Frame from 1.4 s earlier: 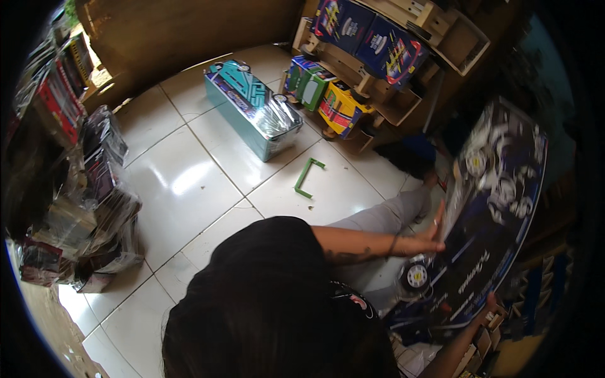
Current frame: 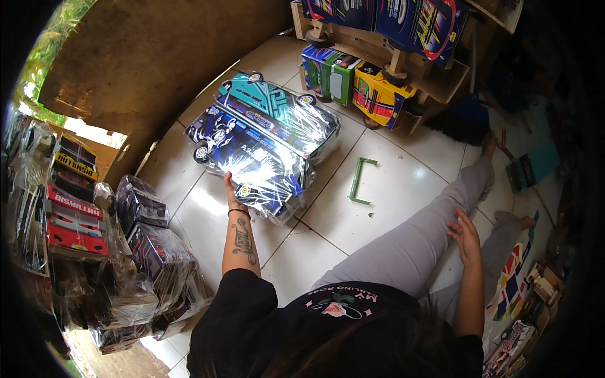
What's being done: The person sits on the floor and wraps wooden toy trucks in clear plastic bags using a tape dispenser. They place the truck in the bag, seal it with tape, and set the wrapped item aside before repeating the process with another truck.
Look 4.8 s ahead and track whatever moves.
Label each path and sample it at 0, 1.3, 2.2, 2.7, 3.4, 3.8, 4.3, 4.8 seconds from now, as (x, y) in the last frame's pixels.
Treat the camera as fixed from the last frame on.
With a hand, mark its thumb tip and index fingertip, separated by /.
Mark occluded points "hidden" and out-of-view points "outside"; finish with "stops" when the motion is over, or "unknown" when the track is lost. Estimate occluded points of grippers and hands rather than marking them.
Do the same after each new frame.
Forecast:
teal wooden toy bus: (532, 166) (532, 166) (536, 162) (529, 164) (504, 201) (489, 206) (483, 197) (521, 202)
left hand: (226, 171)/(238, 167) (264, 161)/(247, 141) (424, 210)/(432, 181) (427, 212)/(431, 175) (484, 223)/(511, 203) (490, 225)/(494, 205) (499, 210)/(499, 185) (493, 183)/(489, 162)
right hand: (459, 218)/(455, 209) (463, 245)/(460, 235) (512, 166)/(529, 162) (496, 180)/(515, 177) (450, 246)/(464, 236) (396, 250)/(388, 240) (451, 220)/(452, 208) (535, 220)/(539, 212)

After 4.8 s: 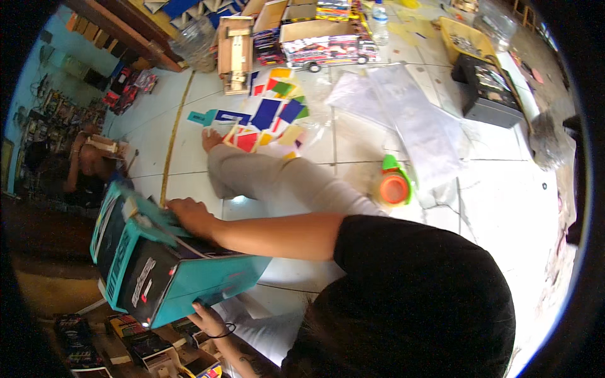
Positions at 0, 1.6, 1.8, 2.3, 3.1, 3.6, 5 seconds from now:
teal wooden toy bus: (175, 260) (205, 294) (208, 293) (206, 293) (207, 290) (208, 294) (206, 288)
clear plastic bag: (416, 123) (418, 120) (420, 118) (419, 115) (422, 118) (424, 116) (468, 28)
left hand: (189, 301)/(178, 296) (272, 316)/(246, 317) (273, 315)/(247, 315) (272, 314)/(246, 315) (270, 315)/(248, 314) (271, 315)/(250, 315) (278, 311)/(253, 309)
right hand: (174, 216)/(165, 206) (419, 112)/(426, 115) (426, 106)/(430, 104) (416, 136)/(417, 131) (439, 104)/(442, 89) (437, 90)/(440, 89) unknown

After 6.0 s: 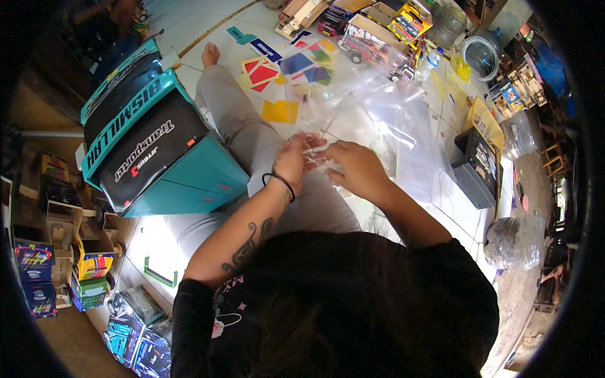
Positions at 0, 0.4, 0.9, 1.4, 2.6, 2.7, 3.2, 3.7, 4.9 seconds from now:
clear plastic bag: (345, 104) (315, 86) (284, 79) (270, 79) (270, 122) (273, 124) (293, 134) (308, 128) (356, 92)
left hand: (302, 131)/(313, 134) (302, 131)/(311, 135) (281, 170)/(289, 163) (293, 171)/(294, 158) (300, 168)/(299, 176) (295, 167)/(296, 176) (300, 188)/(297, 189) (275, 136)/(275, 148) (342, 105)/(332, 90)
right hand: (330, 168)/(331, 156) (337, 167)/(337, 160) (275, 89)/(261, 67) (293, 87)/(291, 79) (299, 164)/(304, 176) (310, 151)/(312, 163) (313, 120)/(310, 115) (350, 126)/(353, 123) (387, 63)/(384, 38)

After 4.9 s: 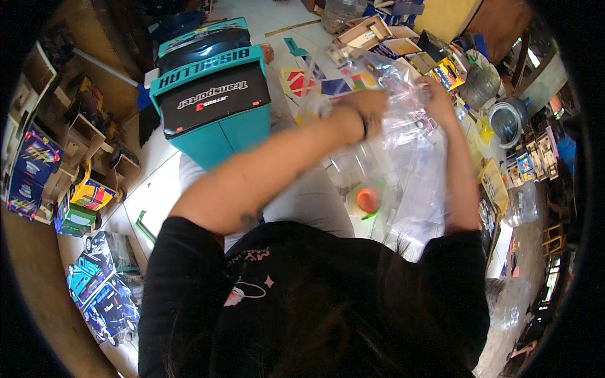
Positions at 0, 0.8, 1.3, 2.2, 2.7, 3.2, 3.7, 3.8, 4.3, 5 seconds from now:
teal wooden toy bus: (213, 99) (213, 99) (213, 99) (213, 99) (213, 99) (213, 99) (254, 93) (256, 89) (274, 100) (224, 113)
clear plastic bag: (383, 118) (467, 33) (443, 83) outside outside (244, 40) (289, 42) (291, 42) (270, 70) (220, 84)
left hand: (369, 122)/(364, 109) outside (389, 17)/(382, 14) (143, 34)/(136, 24) (144, 58)/(137, 49) (214, 192)/(214, 182) (216, 123)/(226, 125) (218, 129)/(226, 131) (214, 153)/(219, 153) (261, 194)/(225, 170)
right hand: (415, 101)/(417, 80) (542, 57)/(538, 55) (489, 70)/(489, 62) outside (269, 11)/(283, 9) (299, 158)/(298, 152) (268, 86)/(262, 94) (270, 92)/(264, 100) (297, 123)/(293, 132) (255, 99)/(253, 109)

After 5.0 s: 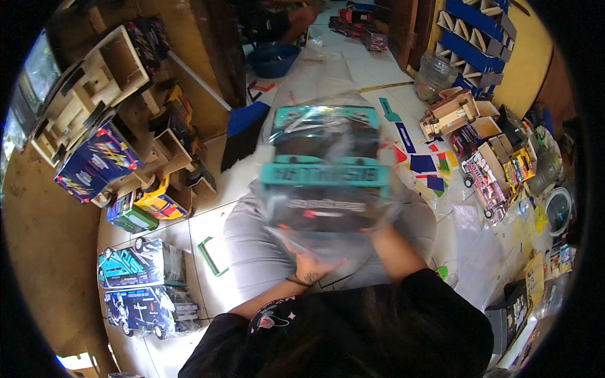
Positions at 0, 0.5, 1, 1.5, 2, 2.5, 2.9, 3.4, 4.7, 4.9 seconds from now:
teal wooden toy bus: (326, 180) (329, 235) (338, 246) (343, 242) (338, 235) (325, 219) stops
clear plastic bag: (326, 146) (309, 192) (333, 217) (362, 219) (377, 229) (353, 216) stops
left hand: (338, 262)/(310, 229) (290, 306)/(292, 282) (226, 170)/(207, 110) (184, 145)/(179, 147) (168, 127)/(164, 123) (161, 138)/(163, 140) (161, 134)/(164, 133) (159, 135)/(161, 128) (164, 132)/(166, 128) (165, 132)/(166, 130)
right hand: (360, 175)/(354, 182) (302, 253)/(318, 239) (468, 190)/(480, 182) (514, 166)/(499, 164) (515, 209)/(507, 211) (432, 271)/(434, 256) (448, 250)/(449, 247) (438, 262)/(436, 258) (430, 255)/(441, 252) (441, 249)/(439, 248)

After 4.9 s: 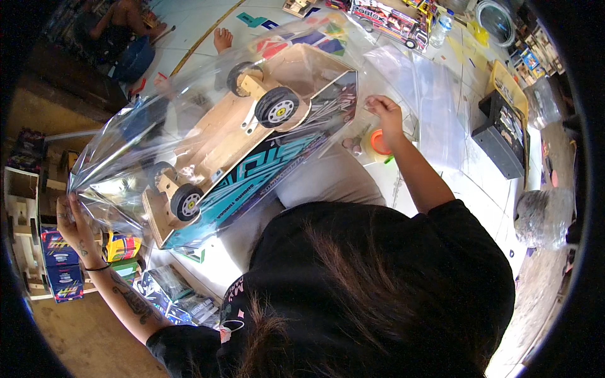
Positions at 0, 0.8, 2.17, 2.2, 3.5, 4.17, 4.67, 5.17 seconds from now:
teal wooden toy bus: (251, 149) (251, 149) (251, 149) (251, 149) (230, 151) (212, 150) (206, 136) (206, 136)
clear plastic bag: (229, 130) (223, 130) (171, 129) (173, 126) (182, 118) (177, 122) (187, 110) (170, 113)
left hand: (70, 196)/(72, 194) (71, 194)/(73, 194) (72, 207)/(60, 208) (72, 202)/(55, 197) (120, 91)/(109, 98) (113, 103)/(101, 105) (108, 105)/(93, 112) (84, 200)/(67, 173)
right hand: (371, 100)/(369, 100) (368, 14)/(337, 40) outside outside (297, 93)/(230, 55) (280, 98)/(234, 46) outside outside

